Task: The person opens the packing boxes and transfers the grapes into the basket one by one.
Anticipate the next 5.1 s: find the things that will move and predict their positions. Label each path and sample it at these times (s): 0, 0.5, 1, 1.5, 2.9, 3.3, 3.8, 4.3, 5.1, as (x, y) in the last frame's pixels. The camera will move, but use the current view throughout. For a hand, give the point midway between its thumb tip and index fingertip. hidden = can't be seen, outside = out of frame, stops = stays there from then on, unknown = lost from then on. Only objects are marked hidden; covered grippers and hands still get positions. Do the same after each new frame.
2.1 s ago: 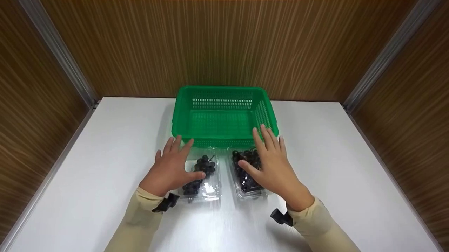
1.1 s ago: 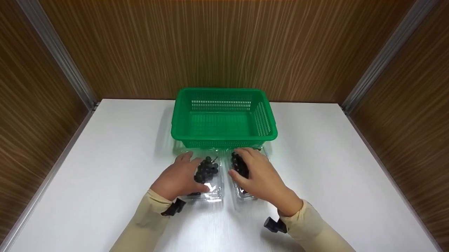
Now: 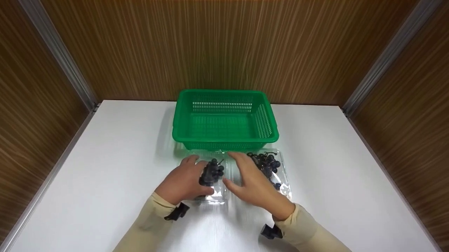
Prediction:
right hand: (229, 164) (226, 171) (231, 176) (235, 184) (233, 194) (232, 193) (230, 191) stops

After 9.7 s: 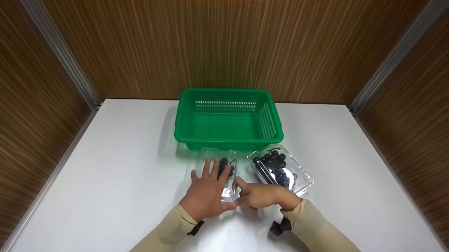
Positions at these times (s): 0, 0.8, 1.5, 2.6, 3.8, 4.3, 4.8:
left hand: (236, 183) (238, 182) (236, 181) (229, 182) (224, 178) stops
right hand: (238, 195) (234, 190) (232, 190) (232, 188) (233, 179) (239, 183) (242, 190)

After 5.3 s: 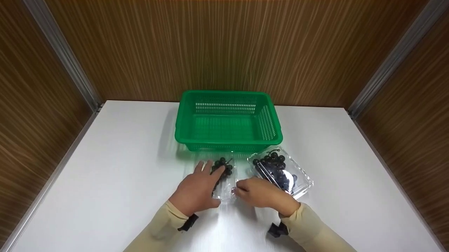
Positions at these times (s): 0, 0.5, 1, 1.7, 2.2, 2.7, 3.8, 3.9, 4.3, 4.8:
left hand: (225, 181) (227, 181) (228, 181) (227, 180) (232, 183) (233, 180) (233, 176) (233, 176) (232, 174) (232, 172)

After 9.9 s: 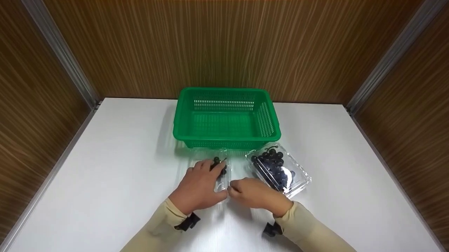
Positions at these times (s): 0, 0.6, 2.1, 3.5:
left hand: (230, 173) (231, 173) (229, 170) (198, 163)

